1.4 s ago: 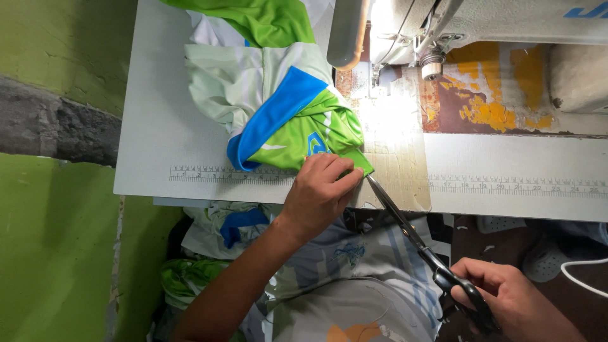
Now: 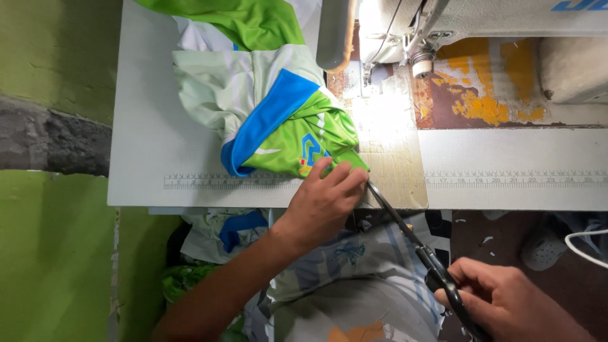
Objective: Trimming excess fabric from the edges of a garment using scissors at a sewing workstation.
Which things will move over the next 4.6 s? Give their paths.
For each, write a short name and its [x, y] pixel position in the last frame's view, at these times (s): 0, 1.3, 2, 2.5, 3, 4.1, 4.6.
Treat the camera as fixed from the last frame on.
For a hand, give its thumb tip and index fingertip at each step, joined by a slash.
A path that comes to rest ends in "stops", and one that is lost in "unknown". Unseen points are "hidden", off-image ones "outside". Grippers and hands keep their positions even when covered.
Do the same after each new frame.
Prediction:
black tailor's scissors: [427, 256] [484, 130] [484, 130] [475, 120] [449, 217] [428, 271] [429, 270]
green, white and blue jersey: [261, 100] [228, 114] [288, 141] [282, 140] stops
left hand: [350, 189]/[359, 187] [212, 186]/[217, 153] [341, 154]/[360, 151] [349, 198]/[368, 188] [346, 199]/[361, 193] [346, 197]/[365, 189] [348, 196]/[365, 188]
right hand: [439, 294]/[457, 304] [294, 223]/[292, 225] [399, 228]/[394, 206] [494, 164]/[510, 142] [459, 241]/[450, 191] [460, 294]/[418, 250] [462, 292]/[421, 254]

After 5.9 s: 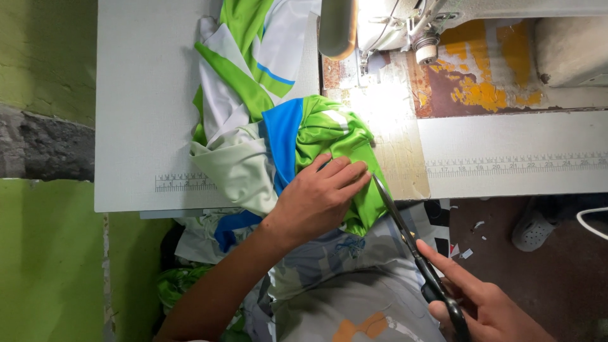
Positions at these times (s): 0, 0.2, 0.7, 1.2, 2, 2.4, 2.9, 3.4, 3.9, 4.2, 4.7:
black tailor's scissors: [419, 256] [419, 257] [418, 257] [417, 255] [424, 252] [427, 246] [430, 238] [433, 231] [465, 205] [453, 222] [443, 204]
green, white and blue jersey: [277, 131] [278, 131] [277, 131] [277, 130] [280, 128] [281, 108] [284, 98] [311, 116] [349, 85] [342, 93] [342, 93]
left hand: [346, 186]/[368, 176] [348, 184]/[368, 177] [345, 186]/[368, 176] [345, 186]/[368, 176] [345, 195]/[368, 181] [363, 147]/[342, 117] [323, 197]/[361, 156] [292, 182]/[297, 159] [355, 174]/[362, 136] [317, 171]/[317, 147] [331, 186]/[317, 150]

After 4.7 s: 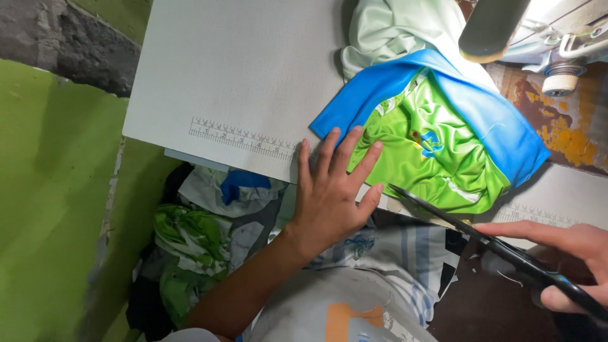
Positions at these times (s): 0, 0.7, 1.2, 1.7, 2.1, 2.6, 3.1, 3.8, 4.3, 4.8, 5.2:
black tailor's scissors: [499, 247] [496, 245] [487, 250] [486, 253] [487, 254] [558, 247] [569, 155] [585, 155] [585, 155] [573, 143] [575, 162]
green, white and blue jersey: [425, 90] [425, 90] [425, 90] [425, 90] [425, 90] [426, 94] [303, 98] [336, 86] [341, 89] stops
left hand: [380, 186]/[380, 144] [381, 186]/[381, 142] [381, 185]/[379, 142] [375, 199]/[387, 173] [366, 207]/[388, 180] [382, 129]/[406, 112] [339, 168]/[330, 165] [411, 140]/[417, 117] [405, 189]/[419, 189] [418, 216]/[422, 178] [422, 189]/[413, 177]
right hand: [536, 291]/[476, 222] [524, 291]/[473, 221] [508, 292]/[468, 224] [508, 294]/[471, 225] [509, 297]/[474, 229] [541, 289]/[567, 233] [540, 189]/[568, 161] [436, 224]/[424, 195] [442, 223]/[432, 204] [561, 191]/[583, 169] [549, 209]/[559, 201]

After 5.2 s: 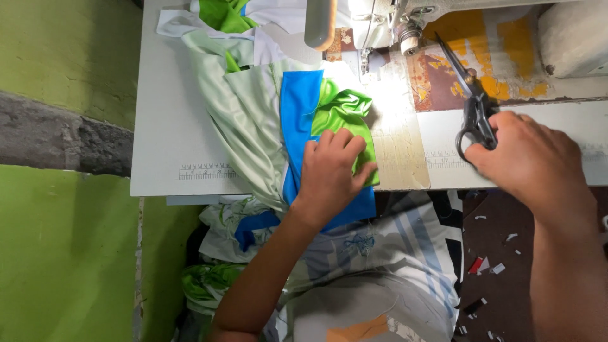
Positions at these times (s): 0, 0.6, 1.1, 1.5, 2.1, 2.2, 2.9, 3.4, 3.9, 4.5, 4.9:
black tailor's scissors: [476, 101] [442, 226] [450, 228] [462, 227] [458, 230] [457, 229] [462, 231] [461, 228] [459, 228] [457, 225] [464, 225]
left hand: [370, 165]/[357, 156] [364, 196]/[360, 168] [366, 186]/[360, 183] [362, 185]/[359, 182] [363, 184]/[358, 187] [363, 185]/[357, 188] [364, 185]/[357, 187] [364, 185]/[357, 186] [365, 188]/[357, 185] stops
right hand: [475, 144]/[490, 137] [462, 279]/[468, 249] [479, 282]/[483, 250] [494, 287]/[503, 247] [488, 294]/[498, 254] [487, 293]/[496, 254] [497, 299]/[501, 256] [495, 295]/[502, 254] [491, 292]/[499, 254] [492, 290]/[497, 253] [495, 290]/[502, 249]

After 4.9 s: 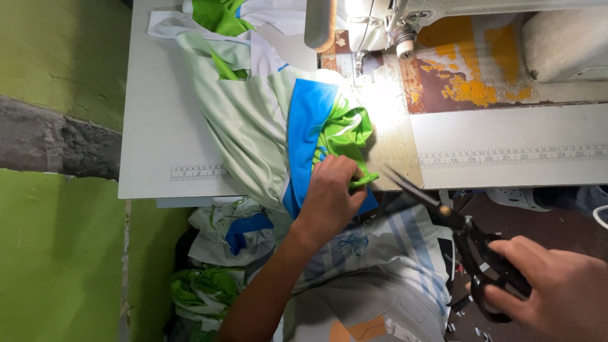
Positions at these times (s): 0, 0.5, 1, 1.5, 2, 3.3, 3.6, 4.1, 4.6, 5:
black tailor's scissors: [458, 224] [449, 228] [449, 225] [500, 133] [485, 108] [454, 227] [457, 229] [457, 229] [497, 206] [488, 113]
left hand: [361, 191]/[353, 187] [361, 188]/[352, 187] [363, 187]/[352, 188] [382, 210]/[375, 179] [368, 173]/[372, 155] [372, 192]/[364, 190] [375, 191]/[364, 192] [375, 189]/[364, 192] [389, 215]/[375, 206] [386, 186]/[390, 157]
right hand: [488, 287]/[494, 247] [477, 289]/[486, 253] [481, 284]/[485, 248] [499, 178]/[511, 171] [477, 148]/[492, 150] [471, 286]/[496, 252] [475, 284]/[502, 258] [485, 289]/[499, 258] [499, 260]/[520, 233] [490, 160]/[504, 158]

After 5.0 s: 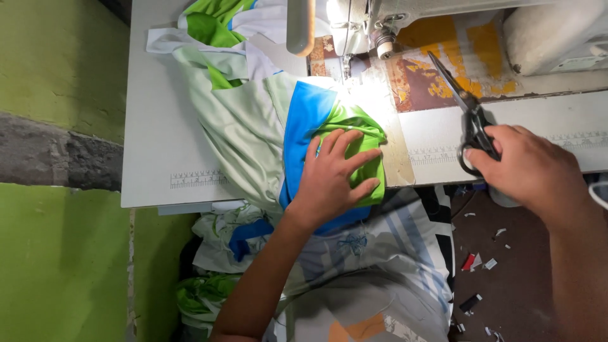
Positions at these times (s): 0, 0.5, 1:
black tailor's scissors: [471, 107] [468, 90] [468, 90]
left hand: [377, 183]/[379, 155] [345, 168]/[351, 152] [363, 195]/[355, 201]
right hand: [477, 152]/[491, 151] [443, 167]/[437, 169] [376, 197]/[370, 200]

